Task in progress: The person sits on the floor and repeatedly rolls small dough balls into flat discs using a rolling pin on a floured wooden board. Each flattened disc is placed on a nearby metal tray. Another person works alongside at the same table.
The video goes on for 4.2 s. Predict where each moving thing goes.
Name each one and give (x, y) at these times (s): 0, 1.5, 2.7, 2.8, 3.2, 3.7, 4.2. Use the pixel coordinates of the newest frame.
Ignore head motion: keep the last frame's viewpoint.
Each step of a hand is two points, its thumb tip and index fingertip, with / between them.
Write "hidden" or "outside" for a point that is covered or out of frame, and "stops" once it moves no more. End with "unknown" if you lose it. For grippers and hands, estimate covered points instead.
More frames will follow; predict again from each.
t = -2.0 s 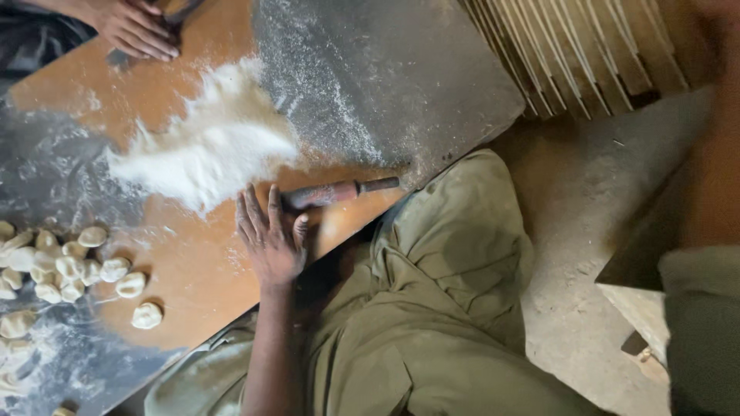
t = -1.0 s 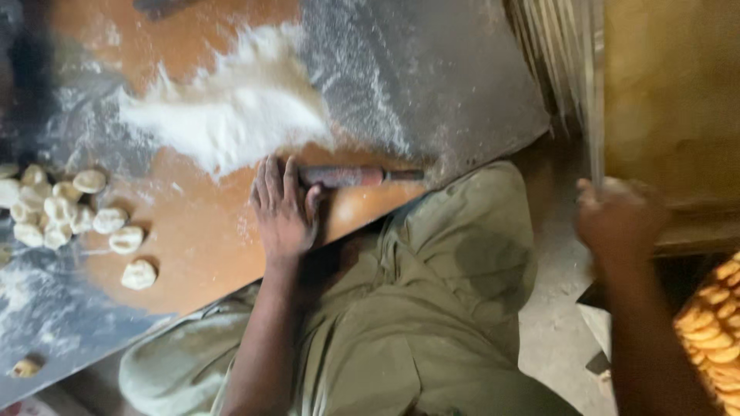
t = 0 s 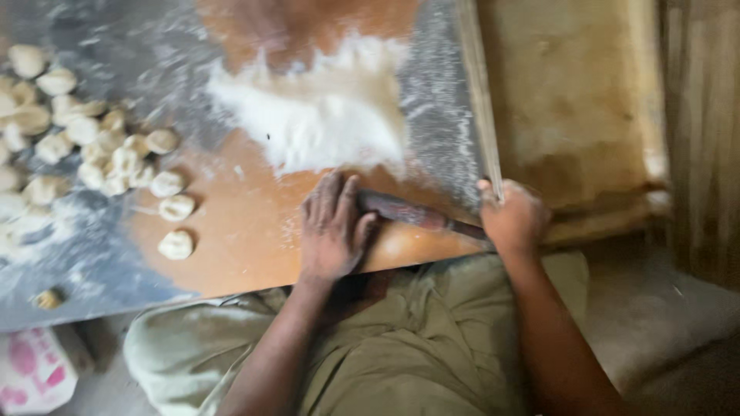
wooden rolling pin: (407, 213) (372, 246) (356, 230) (346, 210) (360, 240) (340, 244) (345, 246)
metal baking tray: (567, 98) (572, 147) stops
dough piece: (176, 244) (176, 244) (176, 244) (176, 244) (349, 215) (511, 185) (511, 185)
left hand: (372, 216)/(351, 177) (187, 224)/(188, 202) (325, 193)/(300, 153) (317, 156)/(291, 119) (326, 212)/(319, 184) (297, 207)/(290, 206) (308, 219)/(310, 196)
right hand: (483, 184)/(498, 194) (366, 262)/(375, 225) (367, 245)/(369, 218) (364, 224)/(371, 202) (377, 253)/(374, 221) (361, 260)/(361, 230) (358, 261)/(363, 235)

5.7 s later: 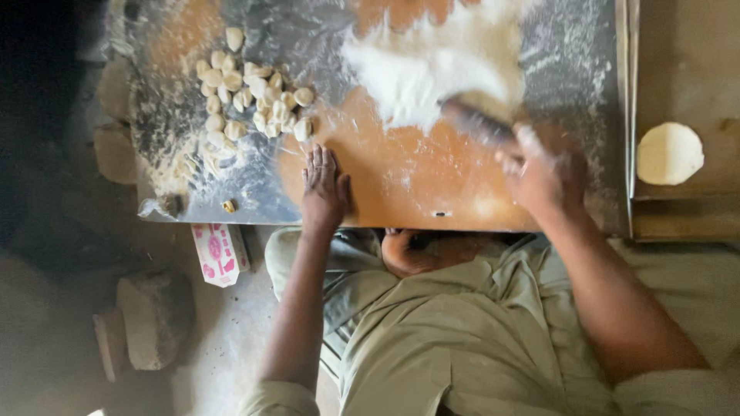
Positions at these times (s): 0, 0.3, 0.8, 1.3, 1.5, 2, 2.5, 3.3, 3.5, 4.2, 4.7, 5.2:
wooden rolling pin: (491, 131) (448, 210) (450, 220) (455, 182) (458, 163) (448, 220) (454, 161) (439, 204) (436, 215) (488, 140) (446, 220) (451, 221)
dough piece: hidden (415, 145) (437, 155) (467, 167) (467, 167) (472, 169) (443, 176) (664, 88) outside stops
dough piece: (303, 128) (303, 128) (303, 128) (303, 128) (303, 128) (303, 128) (303, 128) (303, 128) (303, 128) hidden hidden (439, 137)
left hand: (341, 173)/(325, 153) (392, 138)/(390, 132) (440, 164)/(437, 131) (432, 143)/(414, 99) (431, 93)/(416, 58) (436, 161)/(433, 157) (427, 91)/(424, 77) (644, 135)/(658, 133) (679, 188)/outside (362, 190)/(334, 163) (415, 150)/(422, 139) (447, 170)/(443, 134)
right hand: (502, 158)/(517, 133) (475, 218)/(467, 192) (463, 228)/(465, 201) (463, 200)/(480, 179) (463, 175)/(487, 156) (479, 227)/(472, 205) (464, 178)/(486, 159) (467, 219)/(462, 189) (457, 220)/(453, 191) (503, 170)/(515, 137) (478, 228)/(468, 198) (481, 230)/(466, 197)

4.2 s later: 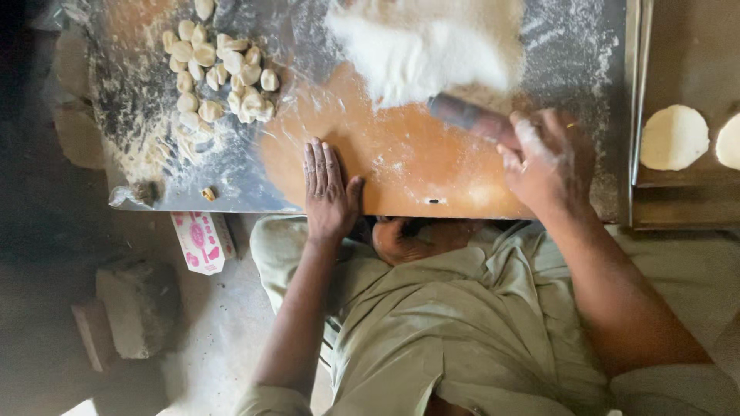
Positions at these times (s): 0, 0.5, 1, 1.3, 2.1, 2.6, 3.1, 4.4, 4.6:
wooden rolling pin: (486, 122) (442, 208) (447, 208) (449, 188) (446, 203) (442, 172) (439, 209) (477, 128) (491, 112)
dough piece: hidden hidden (434, 119) (435, 159) (425, 166) (436, 155) (487, 99) hidden hidden
left hand: (353, 175)/(323, 147) (409, 133)/(416, 122) (443, 154)/(438, 116) (424, 150)/(406, 112) (409, 151)/(410, 146) (415, 112)/(415, 108) (491, 113)/(492, 108) (309, 149)/(303, 135) (351, 177)/(339, 151)
right hand: (500, 154)/(514, 120) (474, 215)/(464, 184) (477, 218)/(463, 184) (473, 203)/(477, 175) (473, 223)/(467, 190) (454, 196)/(467, 166) (463, 206)/(453, 186) (491, 156)/(509, 124) (502, 138)/(523, 106)

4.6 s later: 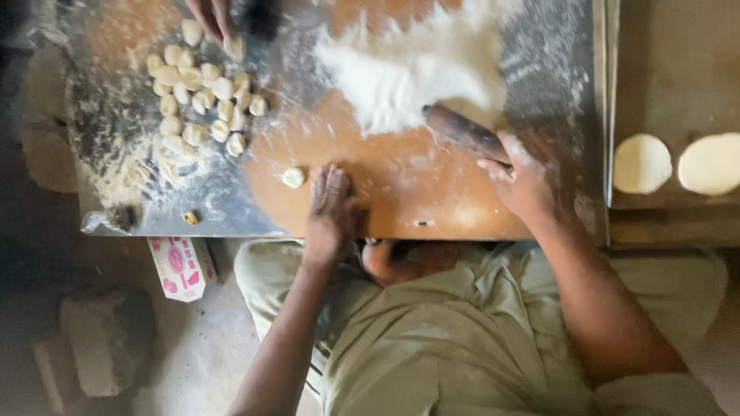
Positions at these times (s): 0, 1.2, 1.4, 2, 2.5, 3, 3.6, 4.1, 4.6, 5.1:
wooden rolling pin: (476, 136) (447, 224) (449, 218) (437, 192) (425, 194) (433, 210) (408, 229) (474, 150) (431, 215) (434, 231)
dough piece: hidden (430, 144) (436, 183) (638, 105) stops
dough piece: (294, 177) (294, 177) (294, 177) (294, 177) (294, 177) (294, 177) (294, 177) (338, 163) (387, 149) (441, 132)
left hand: (341, 198)/(328, 173) (443, 184)/(444, 147) (434, 208)/(436, 166) (411, 138)/(412, 127) (396, 149)/(390, 132) (408, 175)/(409, 156) (623, 147)/(635, 132) (320, 200)/(296, 180) (382, 149)/(384, 138) (439, 172)/(436, 136)
right hand: (487, 161)/(505, 131) (462, 234)/(463, 211) (466, 229)/(466, 207) (456, 211)/(462, 176) (450, 214)/(455, 191) (450, 225)/(454, 196) (450, 230)/(446, 213) (484, 172)/(499, 160) (458, 225)/(453, 196) (457, 236)/(447, 209)

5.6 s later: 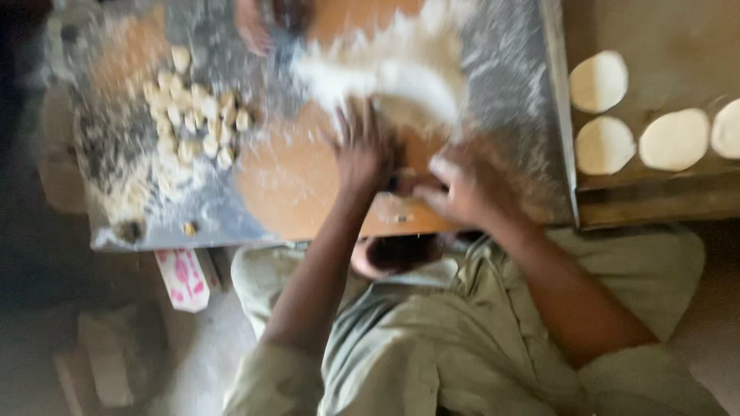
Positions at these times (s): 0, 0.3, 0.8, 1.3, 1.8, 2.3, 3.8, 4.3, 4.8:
wooden rolling pin: (407, 184) (415, 199) (394, 214) (405, 203) (403, 224) (426, 202) (407, 231) (410, 198) (416, 198)
dough piece: (409, 162) (408, 180) (384, 186) (397, 179) (473, 92) (673, 85) stops
dough piece: hidden hidden hidden hidden hidden hidden (401, 134) (398, 173) (398, 173)
left hand: (389, 135)/(364, 100) (389, 164)/(379, 143) (363, 166)/(358, 165) (377, 153)/(376, 151) (458, 110)/(462, 106) (451, 148)/(455, 116) (415, 174)/(406, 136) (392, 175)/(379, 137) (388, 159)/(383, 141)
right hand: (420, 195)/(435, 169) (436, 213)/(440, 181) (424, 227)/(422, 199) (416, 221)/(424, 193) (425, 216)/(418, 203) (428, 214)/(425, 196) (432, 229)/(429, 207) (428, 211)/(434, 184) (437, 209)/(435, 178)

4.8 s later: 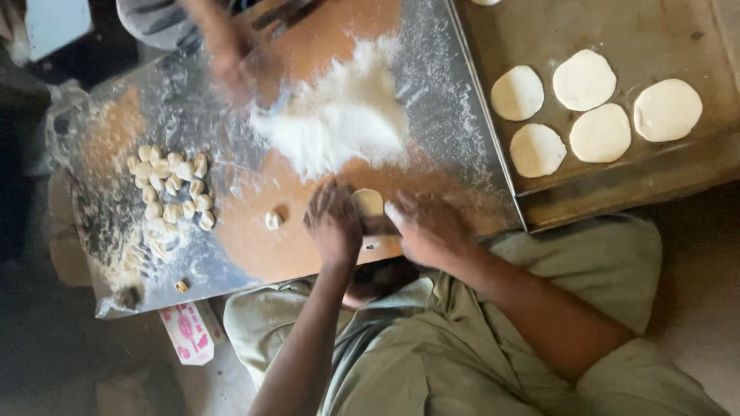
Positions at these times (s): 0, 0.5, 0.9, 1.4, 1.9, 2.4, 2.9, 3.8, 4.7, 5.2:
wooden rolling pin: (380, 225) (359, 222) (371, 220) (376, 249) (379, 235) (401, 161) (376, 243) (378, 200) (376, 204) (376, 245)
dough piece: (367, 203) (367, 203) (367, 203) (494, 62) (628, 59) stops
dough piece: (273, 220) (273, 220) (273, 220) (273, 220) (273, 220) (284, 218) (306, 219) (356, 219) stops
left hand: (350, 192)/(342, 177) (330, 190)/(322, 190) (338, 192)/(336, 181) (463, 109)/(471, 103) (393, 172)/(384, 144) (300, 224)/(283, 210) (380, 184)/(364, 153) (348, 160)/(320, 137) (348, 144)/(338, 129) (358, 208)/(355, 192)
right hand: (401, 233)/(394, 204) (384, 232)/(385, 212) (386, 236)/(389, 209) (391, 243)/(376, 221) (395, 241)/(389, 229) (420, 187)/(425, 154) (395, 251)/(386, 227) (384, 213)/(392, 182) (382, 219)/(397, 197) (396, 255)/(383, 228)

